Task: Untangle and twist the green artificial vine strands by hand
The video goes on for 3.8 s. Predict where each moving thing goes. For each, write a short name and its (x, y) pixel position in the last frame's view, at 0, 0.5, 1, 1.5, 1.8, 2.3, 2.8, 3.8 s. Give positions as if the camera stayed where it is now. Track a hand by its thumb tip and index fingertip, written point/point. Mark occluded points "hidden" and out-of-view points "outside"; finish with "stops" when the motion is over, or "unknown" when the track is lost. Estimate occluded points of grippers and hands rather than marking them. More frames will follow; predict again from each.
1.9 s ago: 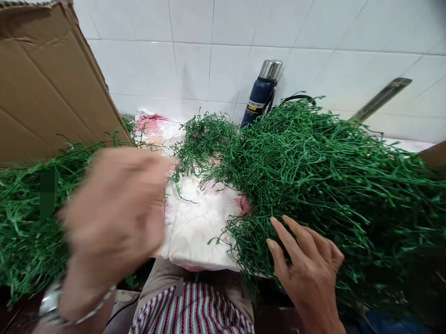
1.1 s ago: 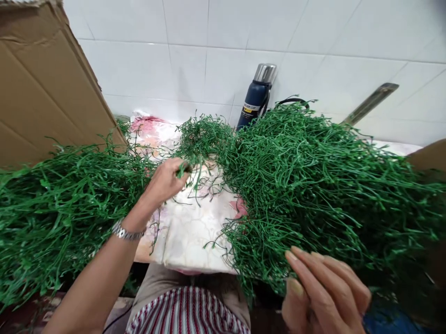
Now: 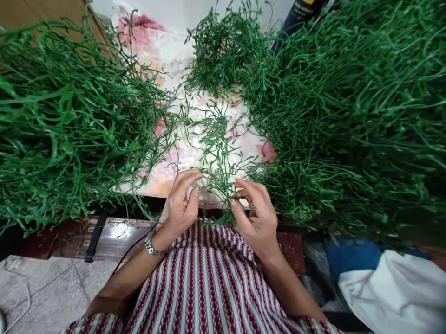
green plastic vine sprig: (220, 172) (228, 180) (218, 179) (217, 175) (208, 169) (215, 150) (210, 152) (224, 153)
left hand: (199, 188)/(205, 174) (212, 188)/(220, 180) (207, 186)/(216, 181) (200, 181)/(206, 178) (195, 175)/(201, 172) (224, 184)/(223, 185) (224, 184)/(225, 185) (199, 185)/(210, 182)
right hand: (234, 201)/(235, 179) (250, 203)/(249, 193) (230, 201)/(225, 186) (240, 191)/(233, 186) (285, 184)/(284, 176) (225, 190)/(216, 187) (223, 194)/(218, 192) (297, 202)/(314, 192)

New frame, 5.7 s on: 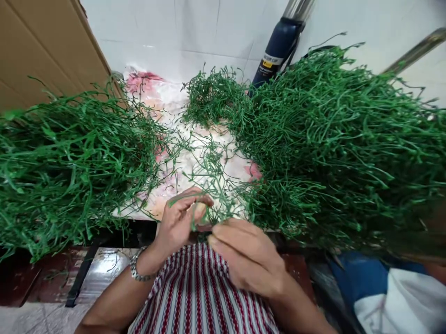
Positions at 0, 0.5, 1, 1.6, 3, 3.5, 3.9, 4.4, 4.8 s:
green plastic vine sprig: (213, 176) (205, 174) (194, 193) (194, 193) (216, 184) (212, 187) stops
small green plastic vine sprig: (195, 212) (183, 210) (152, 243) (175, 231) (197, 239) (194, 247) (192, 242) (192, 241) (195, 245)
left hand: (201, 201)/(208, 203) (186, 199)/(184, 194) (153, 227)/(153, 234) (176, 219)/(176, 214) (202, 215)/(205, 215) (207, 219)/(205, 215) (204, 214)/(200, 212) (207, 220)/(203, 222) (206, 221)/(203, 220)
right hand: (223, 246)/(210, 237) (219, 213)/(212, 196) (224, 159)/(222, 156) (212, 168)/(205, 164) (220, 200)/(215, 194) (212, 209)/(202, 206) (203, 219)/(200, 206) (210, 215)/(205, 216) (209, 215)/(208, 220)

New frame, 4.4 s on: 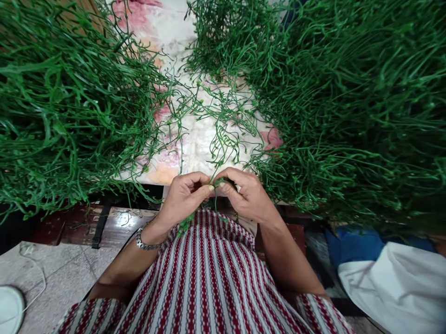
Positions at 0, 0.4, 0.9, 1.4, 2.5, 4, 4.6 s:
green plastic vine sprig: (223, 150) (222, 151) (217, 152) (218, 153) (222, 153) (221, 141) (232, 145)
small green plastic vine sprig: (199, 209) (203, 213) (213, 211) (204, 212) (208, 213) (192, 210) (213, 213)
left hand: (216, 188)/(211, 190) (215, 190)/(212, 188) (218, 191)/(212, 191) (212, 190)/(207, 193) (214, 192)/(214, 199) (209, 174)/(210, 176) (230, 179)/(232, 179)
right hand: (220, 183)/(214, 184) (220, 183)/(217, 188) (213, 192)/(215, 187) (221, 186)/(212, 185) (217, 188)/(217, 189) (229, 182)/(220, 189) (210, 192)/(214, 193)

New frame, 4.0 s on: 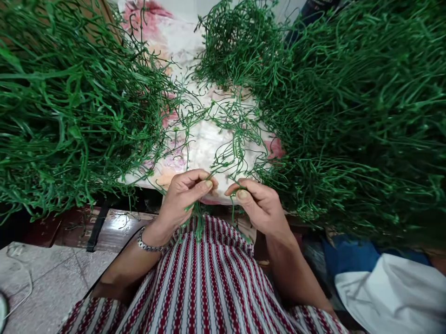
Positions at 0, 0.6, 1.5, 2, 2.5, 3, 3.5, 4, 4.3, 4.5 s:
green plastic vine sprig: (231, 153) (241, 156) (236, 155) (240, 162) (244, 166) (243, 168) (243, 169) (239, 167) (241, 172) (240, 173)
small green plastic vine sprig: (199, 218) (219, 221) (216, 216) (220, 210) (222, 216) (218, 212) (217, 213) (210, 220) (212, 221) (214, 222)
left hand: (216, 182)/(217, 185) (236, 188)/(238, 188) (224, 189)/(223, 181) (216, 189)/(221, 190) (216, 192)/(220, 196) (221, 193)/(216, 196) (225, 193)/(225, 192) (223, 187)/(216, 195) (224, 192)/(216, 201) (221, 190)/(213, 200)
right hand: (235, 191)/(226, 197) (217, 201)/(219, 201) (226, 195)/(227, 199) (227, 189)/(224, 194) (227, 191)/(226, 193) (218, 200)/(219, 198) (214, 205)/(217, 204) (217, 211)/(218, 218) (219, 212)/(227, 222) (224, 215)/(227, 224)

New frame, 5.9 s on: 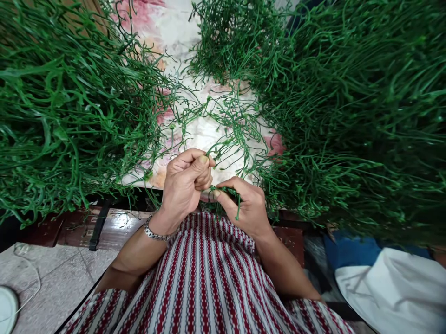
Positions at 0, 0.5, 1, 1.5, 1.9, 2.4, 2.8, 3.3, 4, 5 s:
green plastic vine sprig: (233, 147) (244, 147) (234, 134) (236, 147) (231, 127) (234, 130) (239, 146) (243, 149) (238, 143) (234, 126)
small green plastic vine sprig: (219, 199) (223, 185) (218, 185) (235, 196) (223, 175) (224, 174) (224, 175) (222, 175) (221, 173) (224, 167)
left hand: (214, 155)/(212, 165) (223, 161)/(222, 163) (215, 156)/(215, 164) (206, 162)/(201, 169) (211, 151)/(211, 147) (214, 155)/(215, 153) (212, 164)/(208, 167) (217, 165)/(214, 167) (217, 158)/(210, 162) (210, 144)/(210, 146)
right hand: (218, 192)/(217, 191) (218, 174)/(221, 171) (217, 176)/(217, 180) (221, 198)/(227, 208) (224, 160)/(221, 167) (213, 169)/(213, 170) (210, 174)/(213, 171) (213, 177)/(212, 181) (207, 170)/(212, 177) (207, 162)/(217, 165)

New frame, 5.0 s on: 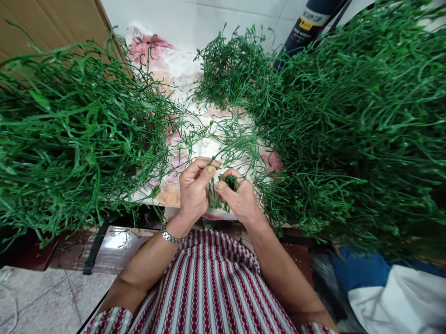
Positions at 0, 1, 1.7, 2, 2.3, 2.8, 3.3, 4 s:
green plastic vine sprig: (236, 150) (229, 145) (243, 164) (239, 167) (238, 171) (232, 181) (223, 175) (219, 185)
small green plastic vine sprig: (229, 186) (251, 204) (308, 192) (308, 192) (308, 192) hidden hidden hidden
left hand: (216, 166)/(215, 167) (208, 165)/(201, 172) (218, 182)/(215, 185) (214, 182)/(212, 189) (209, 190)/(209, 192) (204, 205)/(206, 215) (218, 196)/(225, 188) (214, 197)/(211, 180)
right hand: (213, 181)/(221, 183) (242, 204)/(239, 197) (315, 202)/(330, 172) (320, 186)/(370, 148) (346, 192)/(383, 160) (240, 180)/(248, 157) (228, 189)/(223, 178) (226, 193)/(219, 182)

